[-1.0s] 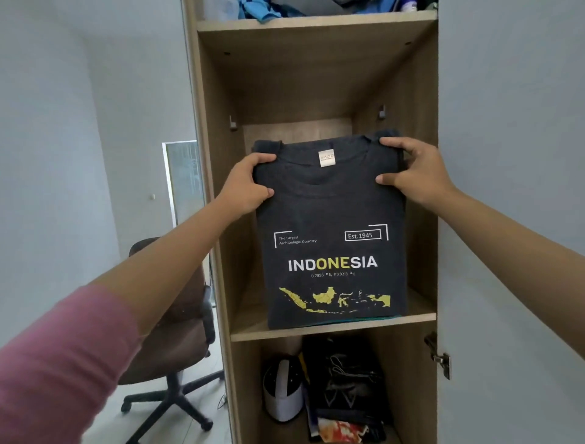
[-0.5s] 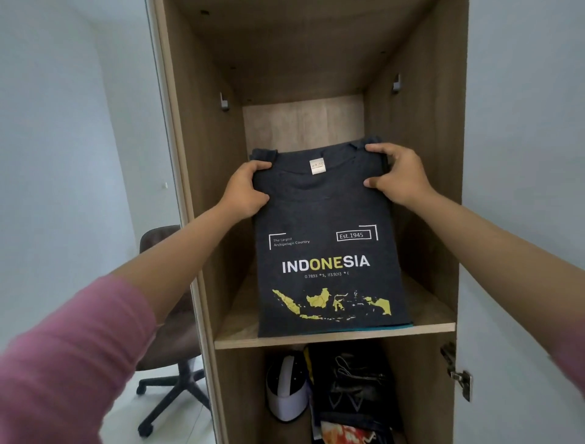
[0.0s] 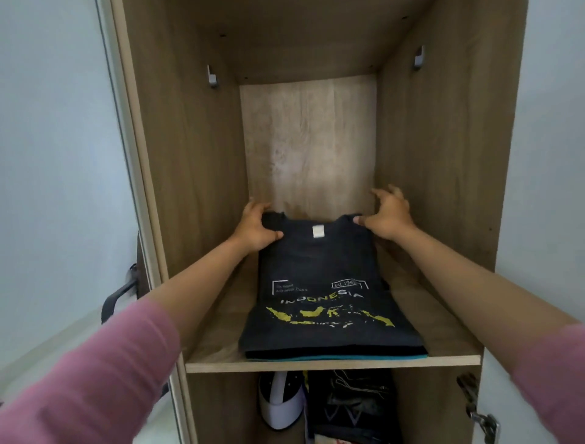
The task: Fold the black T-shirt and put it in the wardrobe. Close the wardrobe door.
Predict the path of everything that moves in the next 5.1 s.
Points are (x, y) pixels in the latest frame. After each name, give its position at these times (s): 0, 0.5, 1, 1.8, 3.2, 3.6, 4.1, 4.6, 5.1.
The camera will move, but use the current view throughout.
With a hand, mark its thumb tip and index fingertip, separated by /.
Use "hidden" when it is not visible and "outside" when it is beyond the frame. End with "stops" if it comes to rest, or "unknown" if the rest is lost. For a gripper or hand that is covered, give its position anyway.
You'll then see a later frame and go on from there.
folded black Indonesia T-shirt: (324, 284) (321, 286) (316, 294) (296, 298) (296, 298) (296, 298) hidden hidden hidden
white wardrobe door: (548, 229) (548, 229) (548, 229) (548, 229) (522, 393) (399, 337) (368, 321) (366, 310) (367, 310)
left hand: (282, 233)/(271, 206) (317, 310)/(308, 291) (296, 328)/(290, 301) unknown
right hand: (355, 220)/(373, 192) (318, 311)/(318, 291) (339, 324)/(347, 296) unknown

